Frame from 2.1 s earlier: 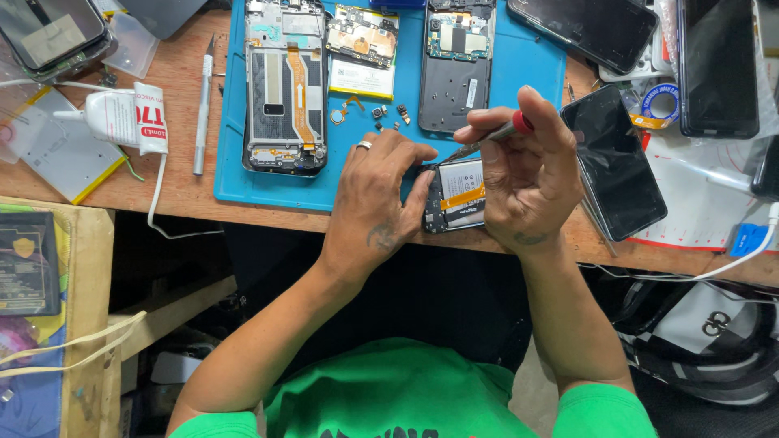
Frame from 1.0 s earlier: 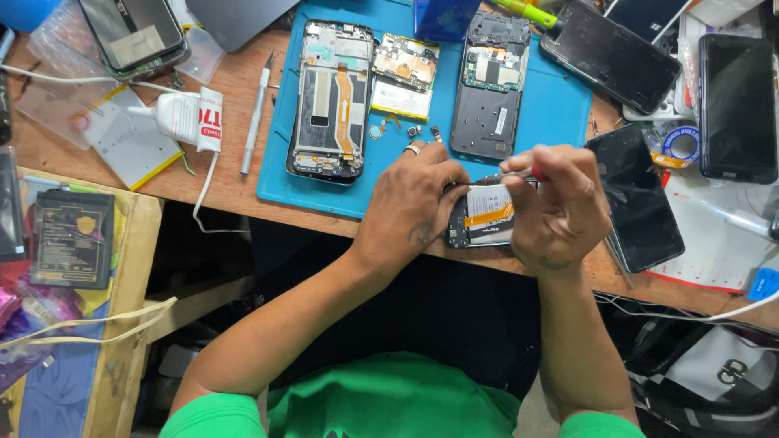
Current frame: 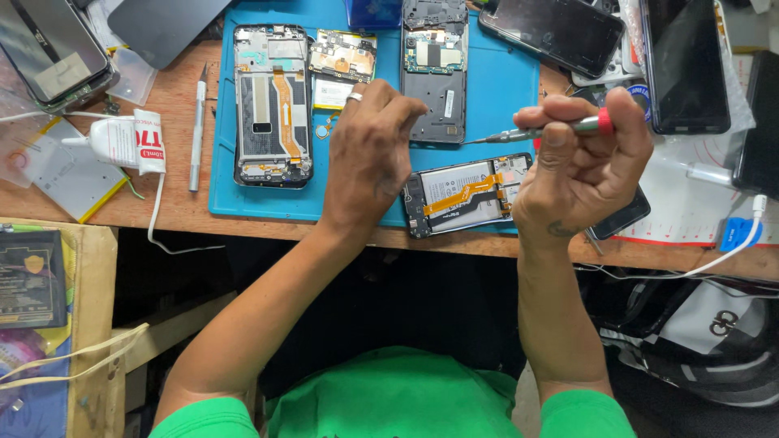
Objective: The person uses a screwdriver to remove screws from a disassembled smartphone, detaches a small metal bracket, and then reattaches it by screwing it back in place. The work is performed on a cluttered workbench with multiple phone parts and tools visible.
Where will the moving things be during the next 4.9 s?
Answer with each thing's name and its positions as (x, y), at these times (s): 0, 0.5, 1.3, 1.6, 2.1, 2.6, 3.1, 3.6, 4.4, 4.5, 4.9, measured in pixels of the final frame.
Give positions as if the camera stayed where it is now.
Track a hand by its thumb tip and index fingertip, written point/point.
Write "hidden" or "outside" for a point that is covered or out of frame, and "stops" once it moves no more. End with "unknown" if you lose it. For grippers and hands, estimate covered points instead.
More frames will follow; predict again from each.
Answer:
precision screwdriver with red cap: (545, 131) (445, 167) (413, 164) (417, 164) (416, 171) (427, 169) (434, 164) (432, 160) (448, 163) (451, 164) (458, 166)
left hand: (414, 116)/(419, 110) (420, 249)/(389, 170) (413, 245)/(393, 170) (414, 245)/(391, 170) (422, 245)/(390, 168) (426, 246)/(394, 170) (424, 246)/(395, 169) (417, 244)/(394, 168) (419, 238)/(391, 175) (413, 219)/(392, 176) (403, 195)/(394, 189)
right hand: (556, 127)/(619, 95) (446, 170)/(471, 141) (391, 175)/(405, 144) (405, 166)/(415, 142) (398, 186)/(410, 161) (416, 176)/(433, 148) (428, 179)/(444, 145) (420, 191)/(440, 144) (445, 170)/(477, 124) (446, 170)/(480, 124) (459, 164)/(496, 125)

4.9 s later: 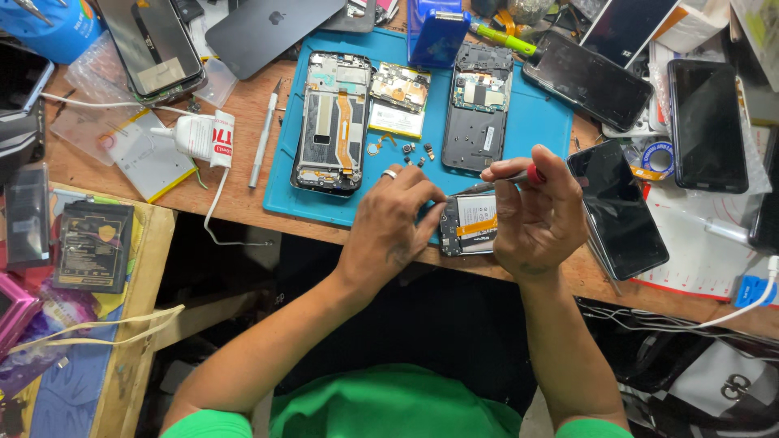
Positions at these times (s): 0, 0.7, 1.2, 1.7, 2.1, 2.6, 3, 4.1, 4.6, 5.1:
precision screwdriver with red cap: (499, 183) (519, 179) (549, 173) (544, 170) (506, 182) (488, 194) (485, 196) (472, 192) (473, 203) (475, 194)
left hand: (443, 208)/(435, 202) (420, 213)/(438, 198) (468, 151)/(468, 149) (464, 137)/(477, 133) (434, 188)/(446, 177) (412, 207)/(441, 189) stops
right hand: (500, 182)/(538, 148) (525, 177)/(571, 142) (561, 168)/(615, 141) (551, 165)/(603, 139) (500, 186)/(535, 147) (483, 198)/(507, 162) (477, 201)/(503, 166) (472, 207)/(483, 177) (453, 215)/(481, 181) (472, 206)/(497, 171)

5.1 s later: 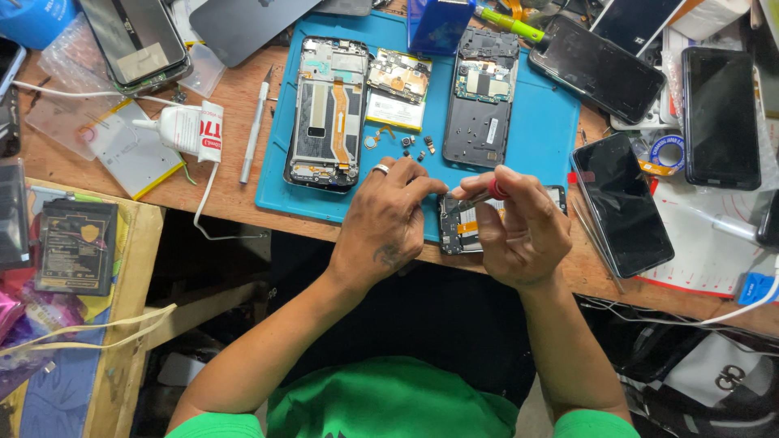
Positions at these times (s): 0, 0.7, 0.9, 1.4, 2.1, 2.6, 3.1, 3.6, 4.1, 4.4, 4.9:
precision screwdriver with red cap: (477, 198) (480, 193) (480, 200) (490, 194) (554, 178) (516, 188) (487, 195) (486, 205) (483, 216) (497, 211) (491, 218)
left hand: (412, 209)/(440, 188) (413, 207)/(440, 187) (414, 208)/(441, 188) (421, 208)/(443, 191) (467, 158)/(472, 153) (427, 200)/(449, 181) (417, 209)/(443, 190) stops
right hand: (474, 209)/(501, 175) (469, 213)/(504, 167) (462, 208)/(496, 168) (475, 204)/(523, 170) (545, 178)/(626, 156) (504, 195)/(565, 163) (473, 201)/(511, 169) (465, 210)/(507, 186) (468, 233)/(503, 207) (496, 221)/(525, 194) (476, 231)/(518, 208)

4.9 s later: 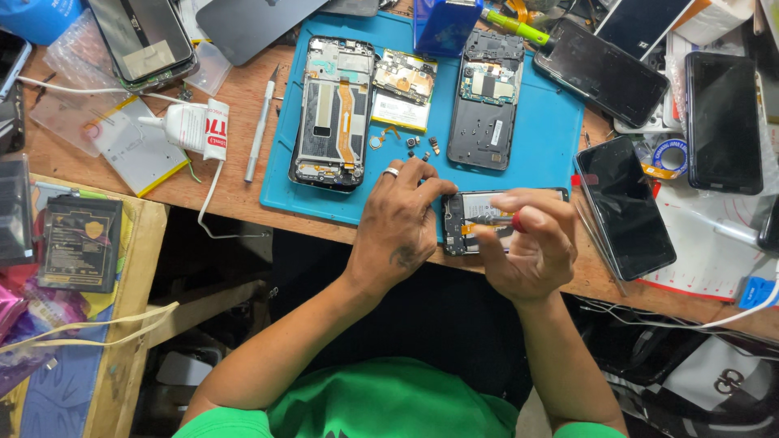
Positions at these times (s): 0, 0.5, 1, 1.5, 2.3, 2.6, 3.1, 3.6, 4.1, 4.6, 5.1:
precision screwdriver with red cap: (497, 220) (497, 223) (501, 216) (503, 212) (499, 216) (508, 209) (519, 207) (533, 209) (542, 207) (527, 206) (495, 219)
left hand: (423, 211)/(447, 191) (422, 211)/(448, 192) (422, 209)/(449, 191) (422, 209)/(448, 191) (423, 210)/(448, 191) (423, 209)/(448, 190) (460, 224)/(456, 209) (466, 223)/(455, 217) (473, 169)/(460, 168) (451, 173)/(465, 161) (412, 218)/(449, 189)
right hand: (481, 232)/(525, 211) (485, 230)/(532, 212) (491, 223)/(532, 197) (494, 223)/(540, 196) (483, 227)/(539, 196) (501, 217)/(557, 185) (520, 211)/(581, 187) (531, 209)/(601, 190) (540, 210)/(613, 192) (519, 212)/(585, 184) (482, 230)/(527, 197)

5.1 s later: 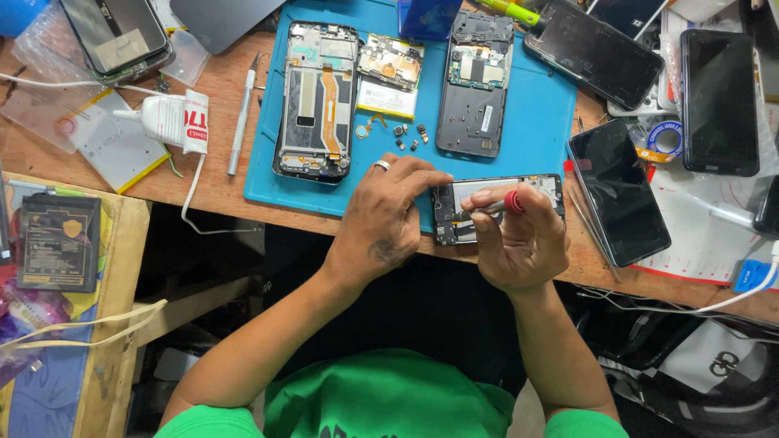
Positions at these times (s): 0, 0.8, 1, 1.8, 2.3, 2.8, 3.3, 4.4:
precision screwdriver with red cap: (492, 208) (475, 218) (476, 227) (479, 222) (481, 212) (481, 209) (509, 205) (528, 204)
left hand: (406, 208)/(444, 177) (409, 209)/(445, 178) (409, 209)/(445, 179) (411, 207)/(446, 182) (413, 205)/(445, 183) (409, 206)/(444, 184) (437, 223)/(441, 211) (432, 222)/(439, 224)
right hand: (478, 219)/(525, 184) (460, 230)/(490, 196) (449, 236)/(495, 207) (451, 232)/(506, 206) (460, 223)/(512, 193) (461, 229)/(511, 192) (493, 211)/(566, 186) (518, 211)/(600, 184)

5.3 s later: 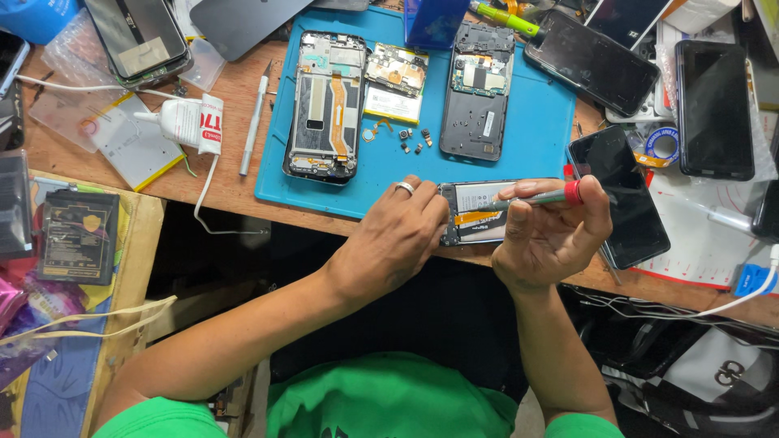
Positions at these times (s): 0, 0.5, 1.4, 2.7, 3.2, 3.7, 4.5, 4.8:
precision screwdriver with red cap: (528, 201) (530, 200) (547, 198) (487, 220) stops
left hand: (443, 228)/(434, 219) (443, 224)/(436, 218) (455, 129)/(460, 127) (425, 193)/(442, 179) stops
right hand: (517, 208)/(592, 179) (521, 208)/(596, 179) (537, 203)/(616, 178) (470, 224)/(510, 201) (471, 223)/(511, 202) (485, 228)/(520, 207) (481, 227)/(526, 209) (486, 226)/(517, 208)

